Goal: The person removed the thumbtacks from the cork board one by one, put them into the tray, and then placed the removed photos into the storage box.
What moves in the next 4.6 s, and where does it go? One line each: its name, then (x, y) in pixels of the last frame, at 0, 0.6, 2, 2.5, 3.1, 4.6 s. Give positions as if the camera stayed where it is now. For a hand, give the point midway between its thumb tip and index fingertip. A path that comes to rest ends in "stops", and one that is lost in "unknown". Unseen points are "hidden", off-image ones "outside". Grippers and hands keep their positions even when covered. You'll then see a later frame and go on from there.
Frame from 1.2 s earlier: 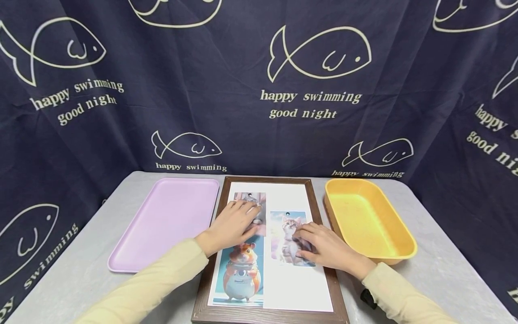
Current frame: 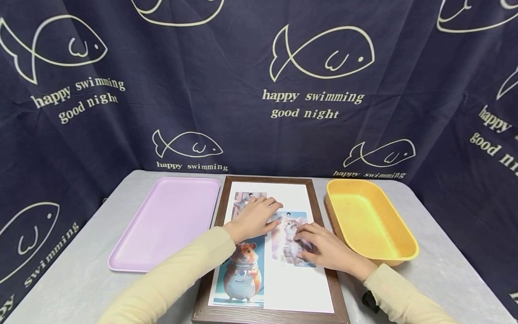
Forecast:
left hand: (286, 215) (291, 214) (297, 215) stops

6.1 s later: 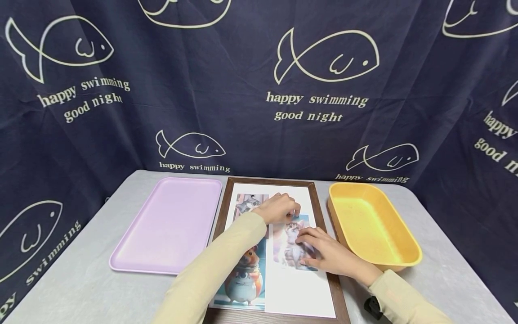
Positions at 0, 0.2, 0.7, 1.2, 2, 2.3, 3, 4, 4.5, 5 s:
small black thumbtack: hidden hidden hidden (291, 215) (289, 213) hidden hidden hidden hidden (201, 205)
left hand: (298, 218) (299, 218) (299, 219) (298, 218) (295, 216) (290, 213) (269, 206) (232, 202) (220, 203) (213, 205)

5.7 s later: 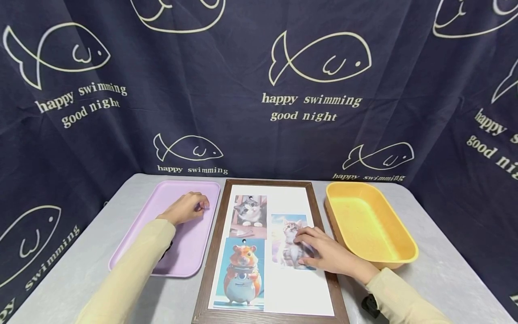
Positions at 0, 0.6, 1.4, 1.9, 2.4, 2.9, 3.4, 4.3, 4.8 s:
left hand: (207, 211) (211, 208) (230, 205) (243, 206) (258, 209) (272, 215) (281, 219) stops

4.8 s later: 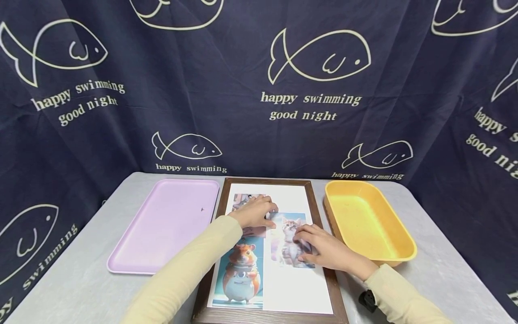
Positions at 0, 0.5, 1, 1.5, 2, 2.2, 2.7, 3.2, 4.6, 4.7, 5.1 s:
right hand: (301, 250) (306, 240) (317, 228) (335, 216) (355, 212) (362, 212) (382, 211) (397, 211) (399, 218) stops

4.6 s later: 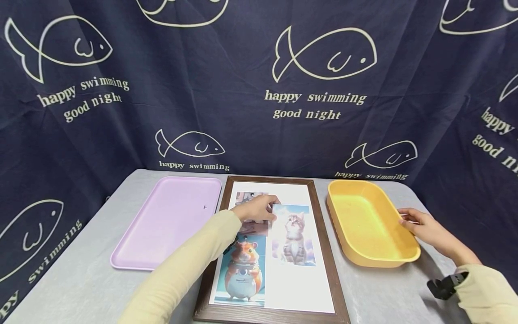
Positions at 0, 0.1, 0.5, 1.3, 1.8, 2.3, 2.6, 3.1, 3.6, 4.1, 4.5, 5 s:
pastel tabby kitten photo: (293, 235) (293, 235) (294, 233) (295, 228) (300, 217) (309, 213) (318, 211) (331, 212) (341, 211) (349, 210) (350, 214) (352, 217)
left hand: (283, 214) (283, 213) (284, 212) (285, 204) (291, 195) (299, 190) (306, 189) (318, 189) (328, 188) (336, 187) (338, 189) (339, 193)

